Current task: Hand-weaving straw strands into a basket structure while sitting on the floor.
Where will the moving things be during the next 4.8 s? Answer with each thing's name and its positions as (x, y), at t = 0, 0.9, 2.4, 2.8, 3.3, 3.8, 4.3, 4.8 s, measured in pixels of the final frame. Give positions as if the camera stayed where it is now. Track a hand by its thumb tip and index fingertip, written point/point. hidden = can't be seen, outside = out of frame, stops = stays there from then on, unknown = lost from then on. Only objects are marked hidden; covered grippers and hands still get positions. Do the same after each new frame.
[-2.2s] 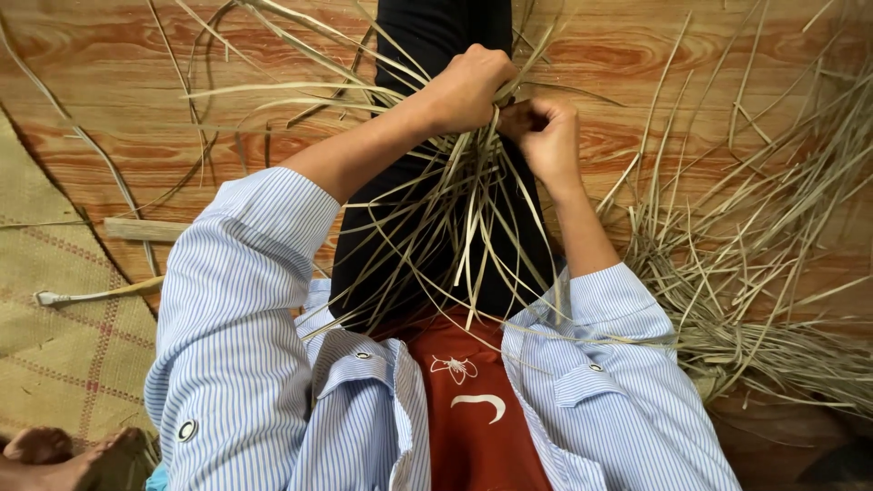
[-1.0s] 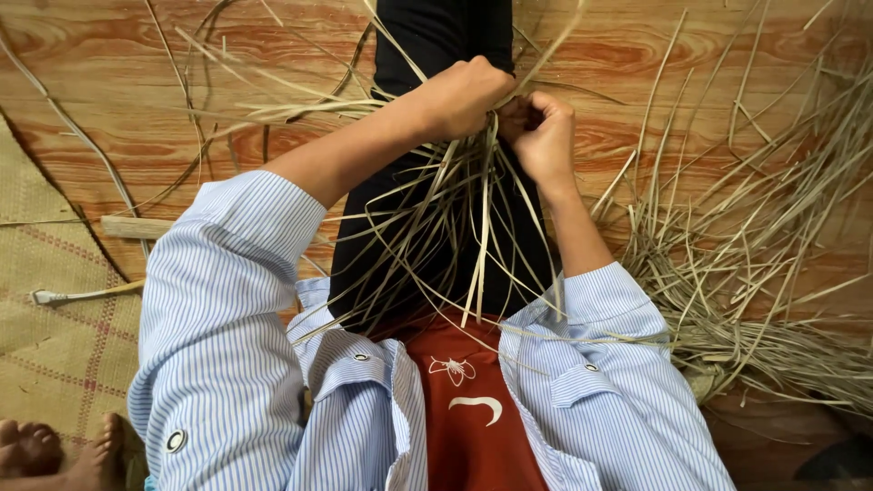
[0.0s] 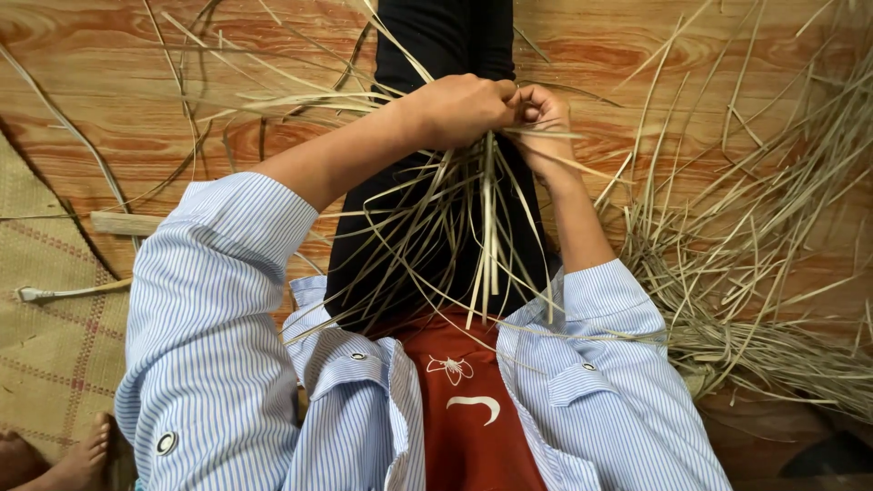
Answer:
left hand: (489, 118)/(501, 119) (470, 99)/(474, 106) (477, 136)/(473, 133) (488, 89)/(484, 84) (469, 150)/(486, 154) (472, 98)/(489, 93) (480, 104)/(474, 92) (482, 102)/(484, 103)
right hand: (499, 115)/(509, 104) (499, 120)/(496, 99) (494, 124)/(488, 111) (488, 118)/(483, 109) (487, 109)/(492, 105) (490, 114)/(483, 102) (491, 109)/(488, 113) (490, 109)/(485, 99)

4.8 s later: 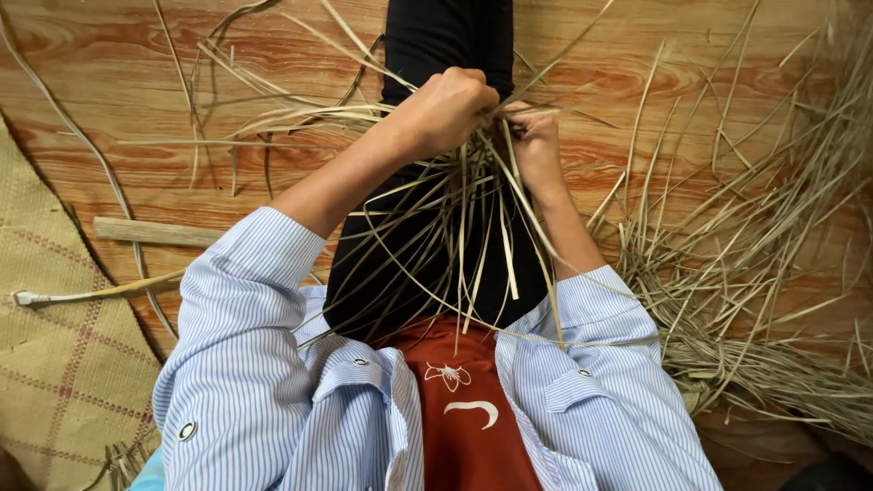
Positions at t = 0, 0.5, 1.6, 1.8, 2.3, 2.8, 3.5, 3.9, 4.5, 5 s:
left hand: (481, 116)/(482, 117) (477, 108)/(473, 110) (495, 89)/(499, 79) (478, 117)/(480, 117) (479, 106)/(473, 111) (473, 105)/(482, 88) (472, 120)/(474, 125) (464, 113)/(475, 110) (471, 112)/(479, 110) (487, 115)/(491, 109)
right hand: (488, 123)/(483, 114) (484, 120)/(485, 119) (484, 123)/(485, 110) (486, 126)/(486, 111) (494, 119)/(488, 117) (495, 130)/(484, 116) (482, 128)/(481, 123) (486, 127)/(483, 118) (489, 122)/(489, 116) (500, 119)/(500, 108)

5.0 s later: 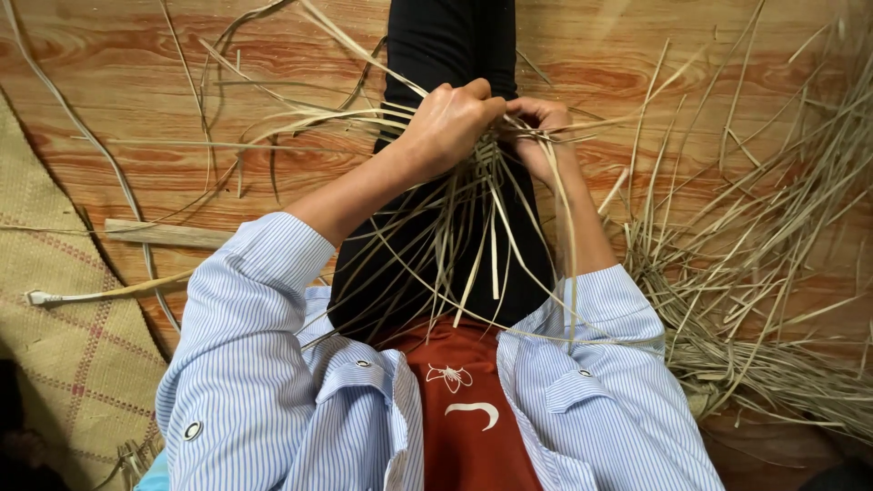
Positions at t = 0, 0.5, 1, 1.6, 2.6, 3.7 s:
right hand: (501, 121)/(501, 109) (500, 120)/(508, 115) (486, 137)/(485, 122) (517, 128)/(516, 121) (499, 134)/(500, 120) (495, 131)/(498, 121)

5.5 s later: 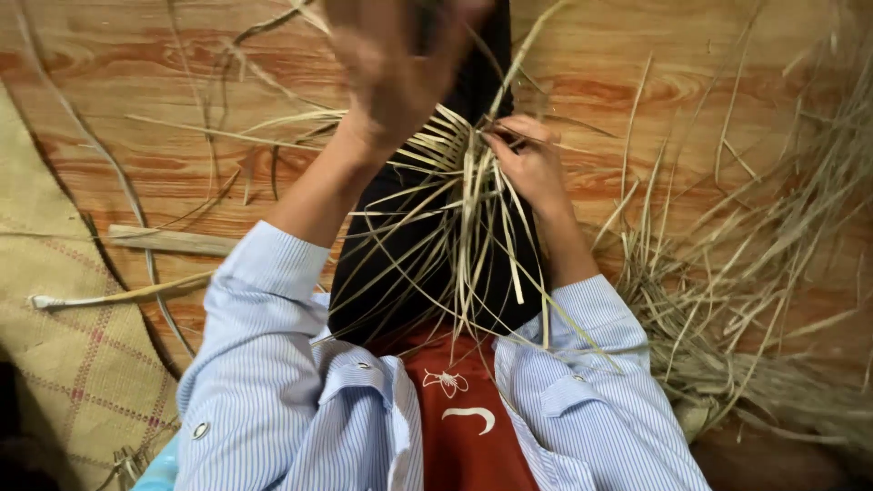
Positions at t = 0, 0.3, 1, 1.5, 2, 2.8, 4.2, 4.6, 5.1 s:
partly woven straw basket: (471, 158) (465, 167) (490, 155) (489, 151) (488, 155) (488, 151) (488, 151) (484, 155) (540, 180)
right hand: (487, 137)/(489, 127) (492, 142)/(493, 128) (508, 124)/(506, 110) (499, 115)/(496, 111) (498, 112)/(494, 117) (500, 124)/(501, 117) (487, 121)/(487, 111) (493, 124)/(496, 114) (457, 110)/(462, 100)

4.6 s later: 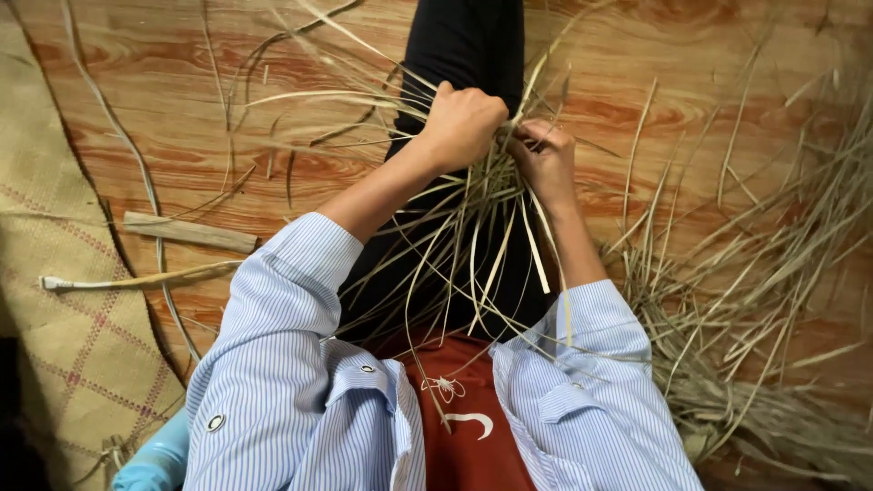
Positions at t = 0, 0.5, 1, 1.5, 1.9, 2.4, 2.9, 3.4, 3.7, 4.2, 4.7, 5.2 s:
partly woven straw basket: (494, 172) (547, 198) (641, 139) (661, 107) (515, 65) (539, 85) (539, 92) (537, 89) (536, 90) (537, 96) (539, 99) (545, 105)
left hand: (483, 126)/(483, 129) (551, 154)/(559, 138) (656, 93)/(665, 88) (686, 58)/(689, 40) (514, 21)/(508, 20) (538, 52)/(543, 39) (540, 63)/(542, 51) (535, 55)/(547, 50) (532, 51)/(538, 46) (539, 63)/(536, 62) (537, 52)/(539, 47) (547, 75)/(540, 73)
right hand: (504, 143)/(507, 134) (470, 129)/(476, 119) (420, 127)/(413, 114) (399, 110)/(388, 97) (537, 30)/(534, 13) (550, 62)/(556, 41) (550, 70)/(558, 50) (558, 64)/(562, 47) (560, 66)/(557, 42) (556, 70)/(556, 56) (545, 68)/(547, 58) (552, 68)/(552, 52)

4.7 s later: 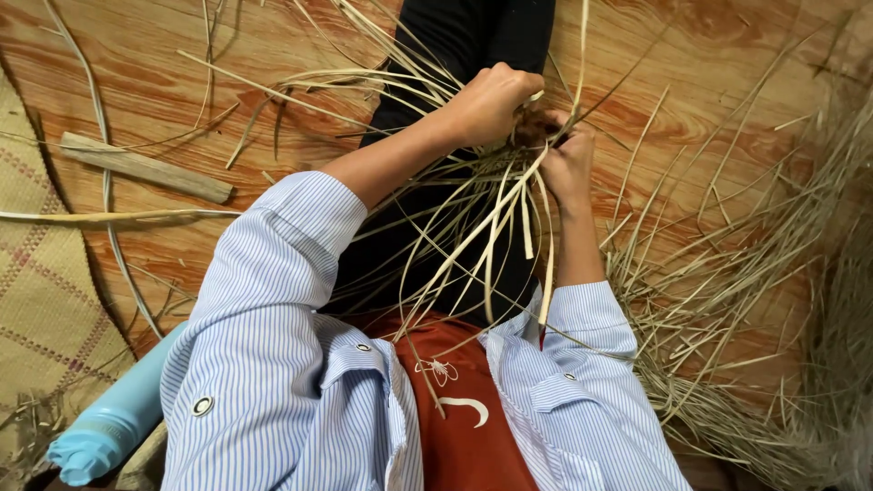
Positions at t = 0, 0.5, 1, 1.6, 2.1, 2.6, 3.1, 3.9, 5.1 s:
left hand: (515, 111)/(518, 107) (520, 136)/(514, 132) (520, 117)/(515, 117) (505, 119)/(510, 118) (510, 126)/(509, 113) (502, 122)/(509, 117) (509, 124)/(515, 117) (508, 131)/(516, 127) (523, 130)/(523, 122)
right hand: (519, 130)/(523, 119) (526, 129)/(529, 112) (520, 135)/(518, 121) (522, 126)/(521, 122) (524, 130)/(521, 122) (522, 135)/(530, 123) (524, 139)/(537, 120) (548, 111)/(546, 107) (530, 135)/(533, 130)

